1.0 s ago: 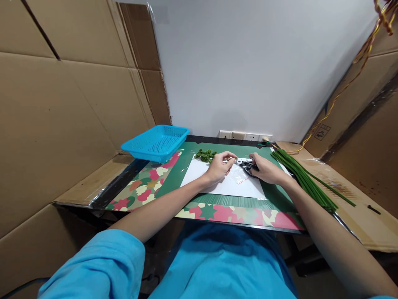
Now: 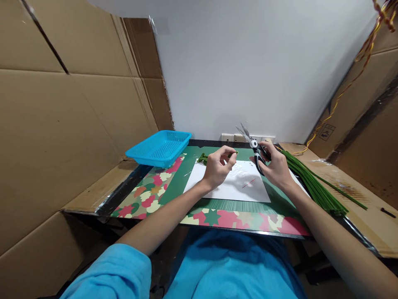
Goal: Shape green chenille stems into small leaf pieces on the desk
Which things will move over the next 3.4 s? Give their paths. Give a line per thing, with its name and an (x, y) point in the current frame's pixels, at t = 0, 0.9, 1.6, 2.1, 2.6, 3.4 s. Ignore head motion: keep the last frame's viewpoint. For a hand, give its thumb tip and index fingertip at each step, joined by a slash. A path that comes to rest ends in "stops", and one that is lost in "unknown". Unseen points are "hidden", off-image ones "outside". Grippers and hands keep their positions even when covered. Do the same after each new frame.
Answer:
black and white scissors: (255, 148) (271, 205) (277, 206) (285, 207) (275, 209) (275, 209)
small green chenille leaf piece: (237, 153) (244, 178) (246, 178) (244, 180) (243, 180) hidden
left hand: (238, 154)/(236, 157) (246, 183)/(241, 191) (246, 185)/(247, 188) (245, 184)/(246, 188) (243, 186)/(245, 186) (241, 188)/(244, 187)
right hand: (254, 157)/(257, 147) (277, 214)/(273, 192) (290, 215)/(285, 194) (293, 215)/(291, 195) (289, 217)/(283, 197) (290, 219)/(281, 199)

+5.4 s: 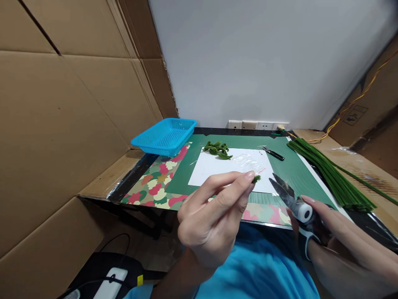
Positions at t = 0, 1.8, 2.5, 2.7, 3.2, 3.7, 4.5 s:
black and white scissors: hidden (263, 175) (254, 168) stops
small green chenille leaf piece: (256, 179) (225, 124) (250, 153) (251, 154) (250, 150) hidden hidden
left hand: (247, 188)/(259, 179) (221, 125)/(225, 124) (251, 152)/(253, 153) (253, 153)/(252, 154) (256, 151)/(249, 156) (255, 150)/(248, 155) (252, 147)/(243, 153)

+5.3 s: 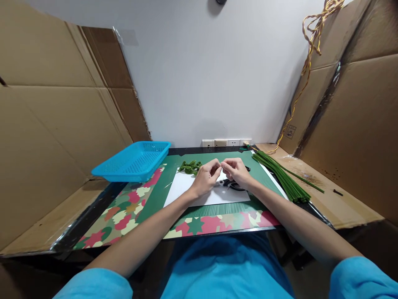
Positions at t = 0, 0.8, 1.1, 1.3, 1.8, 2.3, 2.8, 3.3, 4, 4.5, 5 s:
right hand: (219, 163)/(225, 173) (223, 157)/(224, 167) (220, 165)/(224, 170) (222, 163)/(226, 170) (222, 162)/(225, 170) (223, 162)/(225, 168) (226, 165)/(224, 167) (225, 166)/(227, 171) (226, 168)/(224, 171) stops

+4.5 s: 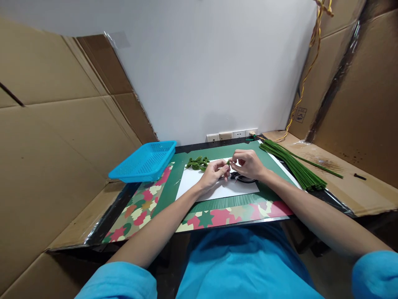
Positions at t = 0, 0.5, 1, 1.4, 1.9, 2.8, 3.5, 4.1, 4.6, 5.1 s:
left hand: (232, 165)/(229, 171) (231, 165)/(230, 165) (229, 166)/(229, 165) (228, 164)/(228, 166) (230, 165)/(228, 169) (230, 163)/(228, 169) (227, 166)/(227, 174) (226, 167)/(226, 174) (227, 164)/(227, 167) (227, 162)/(229, 162)
right hand: (230, 162)/(235, 167) (232, 161)/(235, 165) (232, 163)/(234, 166) (231, 162)/(232, 165) (229, 162)/(233, 168) (230, 162)/(232, 164) (231, 166)/(230, 167) (229, 166)/(230, 168) (230, 164)/(229, 166) (229, 161)/(227, 160)

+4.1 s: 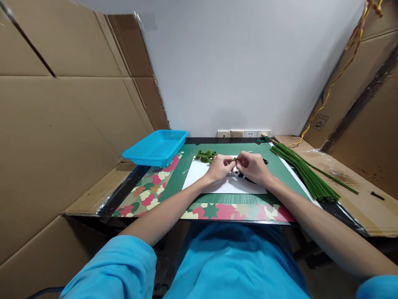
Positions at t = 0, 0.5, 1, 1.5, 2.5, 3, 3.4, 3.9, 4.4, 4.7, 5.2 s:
left hand: (235, 162)/(234, 169) (237, 160)/(236, 163) (238, 157)/(239, 158) (236, 161)/(234, 168) (237, 156)/(237, 157) (238, 154)/(234, 157) (238, 158)/(234, 157) (239, 157)/(236, 157) (236, 155)/(237, 160) (237, 157)/(238, 163) (234, 151)/(236, 155)
right hand: (238, 162)/(239, 164) (239, 160)/(238, 162) (239, 157)/(237, 156) (241, 159)/(239, 163) (239, 157)/(239, 159) (240, 155)/(237, 156) (241, 155)/(238, 156) (238, 160)/(235, 154) (238, 159)/(235, 157) (237, 159)/(234, 158) (239, 159)/(237, 159)

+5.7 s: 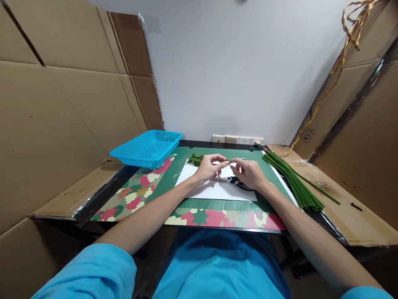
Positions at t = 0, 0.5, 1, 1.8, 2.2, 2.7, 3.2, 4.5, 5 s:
small green chenille leaf piece: (228, 162) (230, 163) (229, 164) (227, 167) (226, 167) (221, 164) (226, 166) (228, 163) (203, 154)
left hand: (232, 162)/(227, 163) (231, 163)/(229, 166) (230, 165)/(227, 165) (228, 168)/(225, 166) (226, 166)/(225, 165) (221, 162)/(222, 162) (228, 163)/(228, 162) (227, 162)/(229, 163) (205, 152)/(205, 153)
right hand: (232, 167)/(228, 164) (231, 166)/(229, 166) (232, 167)/(229, 168) (230, 170)/(228, 173) (230, 169)/(227, 170) (232, 170)/(228, 172) (231, 168)/(228, 164) (232, 169)/(228, 171) (233, 169)/(230, 170)

